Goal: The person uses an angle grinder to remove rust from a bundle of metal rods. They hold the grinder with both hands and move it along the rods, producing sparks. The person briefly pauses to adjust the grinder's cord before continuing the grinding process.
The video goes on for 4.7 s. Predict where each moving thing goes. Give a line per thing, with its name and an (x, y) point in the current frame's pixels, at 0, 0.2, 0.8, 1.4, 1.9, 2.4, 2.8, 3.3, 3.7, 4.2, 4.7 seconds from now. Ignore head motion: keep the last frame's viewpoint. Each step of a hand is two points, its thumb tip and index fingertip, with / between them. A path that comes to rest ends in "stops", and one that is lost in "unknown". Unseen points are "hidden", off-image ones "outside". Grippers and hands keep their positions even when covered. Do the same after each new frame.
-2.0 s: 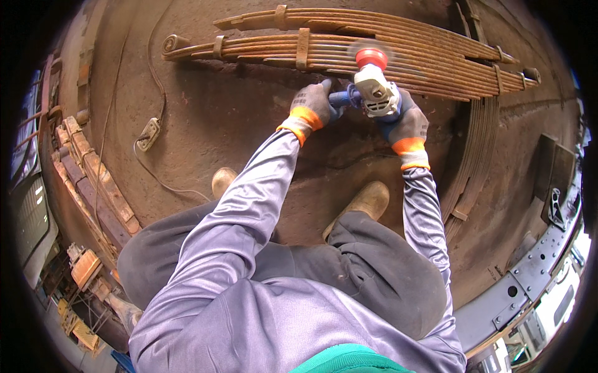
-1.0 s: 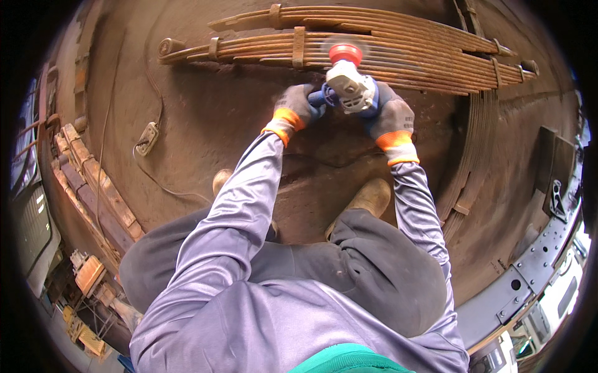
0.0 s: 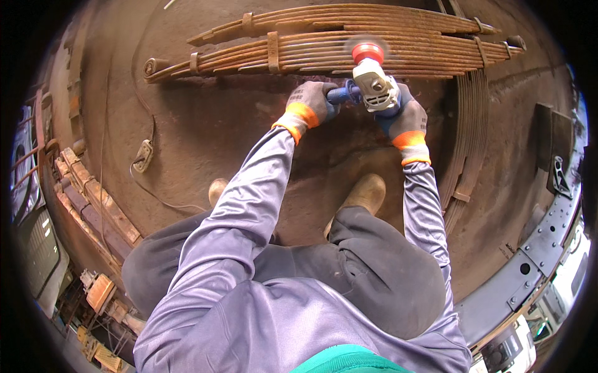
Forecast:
angle grinder with red wire cup brush: (374, 85) (376, 90) (327, 83) (314, 86) (310, 87) (334, 90) (361, 90) (364, 92) (360, 93) (353, 91) (337, 91)
left hand: (338, 102)/(338, 96) (337, 105)/(338, 99) (304, 108)/(303, 101) (292, 109)/(292, 100) (291, 109)/(289, 101) (310, 109)/(309, 101) (328, 107)/(327, 100) (331, 107)/(330, 100) (329, 111)/(329, 103) (324, 110)/(322, 103) (313, 111)/(312, 104)
right hand: (375, 107)/(386, 81) (376, 112)/(388, 87) (339, 106)/(346, 81) (322, 108)/(333, 82) (328, 104)/(331, 82) (343, 108)/(353, 85) (364, 109)/(374, 86) (368, 111)/(378, 89) (365, 111)/(374, 87) (358, 111)/(366, 87) (346, 108)/(353, 86)

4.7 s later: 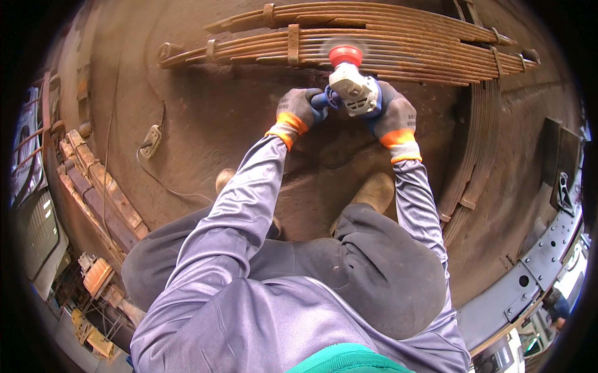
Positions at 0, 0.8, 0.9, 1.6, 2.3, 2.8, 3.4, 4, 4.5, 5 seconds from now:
angle grinder with red wire cup brush: (352, 89) (338, 91) (337, 88) (345, 87) (382, 90) (370, 91) (396, 96) (407, 99) (405, 99) (413, 142)
left hand: (327, 107)/(326, 100) (319, 111)/(318, 103) (318, 109)/(317, 100) (325, 107)/(324, 98) (352, 106)/(352, 98) (346, 109)/(345, 101) (362, 110)/(362, 102) (373, 113)/(374, 103) (374, 111)/(373, 104) (375, 144)/(375, 140)
right hand: (361, 107)/(369, 84) (354, 109)/(361, 88) (353, 107)/(360, 86) (357, 109)/(370, 84) (388, 111)/(399, 89) (383, 112)/(391, 90) (397, 116)/(410, 95) (407, 117)/(421, 96) (409, 117)/(419, 97) (410, 156)/(424, 141)

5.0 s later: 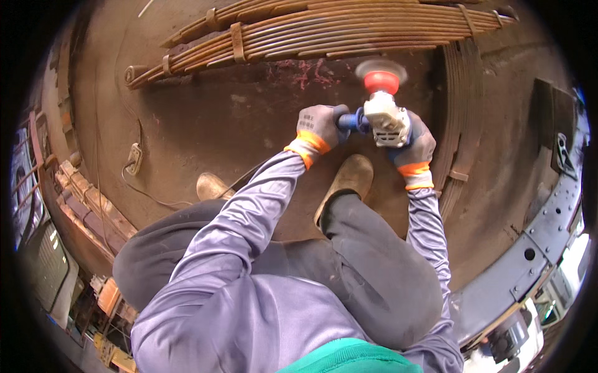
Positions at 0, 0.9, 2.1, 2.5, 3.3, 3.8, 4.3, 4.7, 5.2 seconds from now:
angle grinder with red wire cup brush: (385, 117) (351, 57) (334, 69) (352, 69) (328, 65) (356, 67) (363, 68) (356, 70) (337, 72)
left hand: (345, 125)/(345, 121) (296, 38)/(300, 34) (281, 66)/(279, 60) (293, 57)/(297, 52) (271, 57)/(268, 53) (304, 52)/(302, 46) (313, 54)/(308, 46) (301, 55)/(301, 47) (279, 60)/(283, 54)
right hand: (383, 132)/(396, 114) (310, 71)/(326, 59) (295, 86)/(310, 68) (307, 84)/(320, 72) (289, 82)/(302, 71) (310, 81)/(321, 71) (316, 81)/(330, 71) (312, 81)/(325, 75) (291, 91)/(305, 75)

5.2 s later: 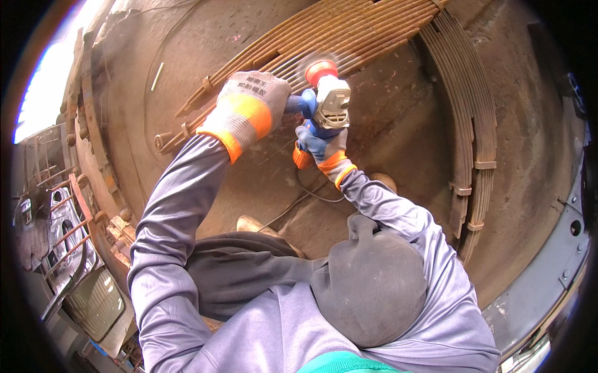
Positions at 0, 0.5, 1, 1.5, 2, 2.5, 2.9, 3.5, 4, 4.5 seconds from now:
angle grinder with red wire cup brush: (330, 103) (320, 109) (317, 111) (308, 112) (306, 115) (305, 117) (296, 116) (295, 119) (287, 121) (298, 106)
left hand: (271, 110)/(274, 103) (266, 121)/(266, 112) (260, 121)/(262, 114) (256, 124)/(253, 119) (251, 129)/(251, 123) (247, 131)/(254, 123) (240, 132)/(246, 123) (241, 135)/(245, 128) (234, 143)/(238, 134) (241, 121)/(245, 116)
right hand: (298, 130)/(306, 113) (290, 135)/(299, 124) (287, 138)/(295, 122) (280, 140)/(287, 124) (279, 142)/(285, 126) (277, 144)/(284, 128) (271, 144)/(277, 127) (270, 147)/(277, 126) (265, 151)/(273, 127) (273, 136)/(282, 114)

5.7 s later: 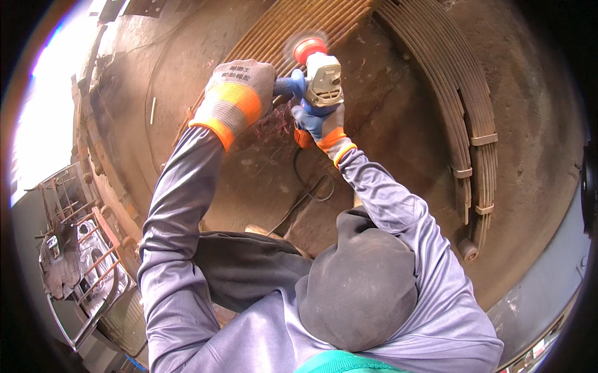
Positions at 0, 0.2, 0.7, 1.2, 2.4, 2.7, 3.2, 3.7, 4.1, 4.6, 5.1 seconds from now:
angle grinder with red wire cup brush: (321, 81) (323, 82) (323, 78) (330, 74) (339, 65) (339, 62) (340, 62) (344, 58) (346, 56) (336, 64) (324, 74)
left hand: (260, 93)/(262, 88) (260, 94)/(264, 88) (264, 88)/(263, 83) (267, 80)/(269, 75) (280, 68)/(276, 65) (280, 66)/(276, 63) (281, 65)/(279, 63) (281, 59)/(283, 57) (287, 57)/(284, 54) (276, 65)/(277, 63) (266, 83)/(268, 80)
right hand: (293, 109)/(301, 91) (294, 109)/(303, 91) (295, 104)/(305, 85) (299, 98)/(311, 82) (307, 89)/(319, 71) (308, 87)/(320, 69) (309, 86)/(323, 70) (311, 82)/(326, 65) (315, 80)/(327, 62) (307, 90)/(319, 73) (299, 100)/(310, 80)

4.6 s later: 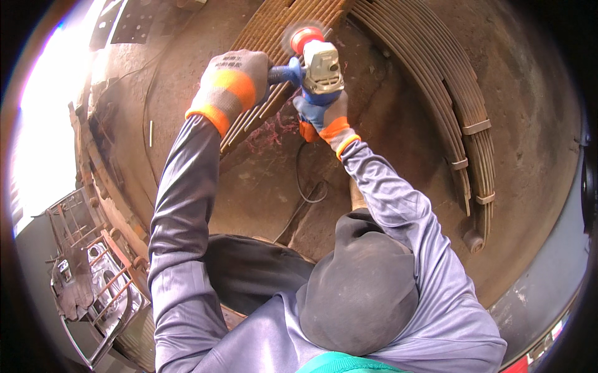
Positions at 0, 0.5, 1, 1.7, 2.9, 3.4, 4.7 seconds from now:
angle grinder with red wire cup brush: (320, 70) (309, 81) (312, 74) (314, 76) (329, 54) (332, 50) (336, 42)
left hand: (260, 79)/(261, 77) (252, 98)/(255, 94) (253, 88)/(256, 85) (256, 93)/(254, 91) (266, 69)/(268, 65) (270, 63)/(267, 62) (275, 55)/(271, 53)
right hand: (294, 99)/(305, 81) (287, 110)/(297, 89) (290, 105)/(297, 87) (291, 106)/(300, 86) (305, 83)/(313, 65) (307, 79)/(317, 60) (311, 72)/(320, 57)

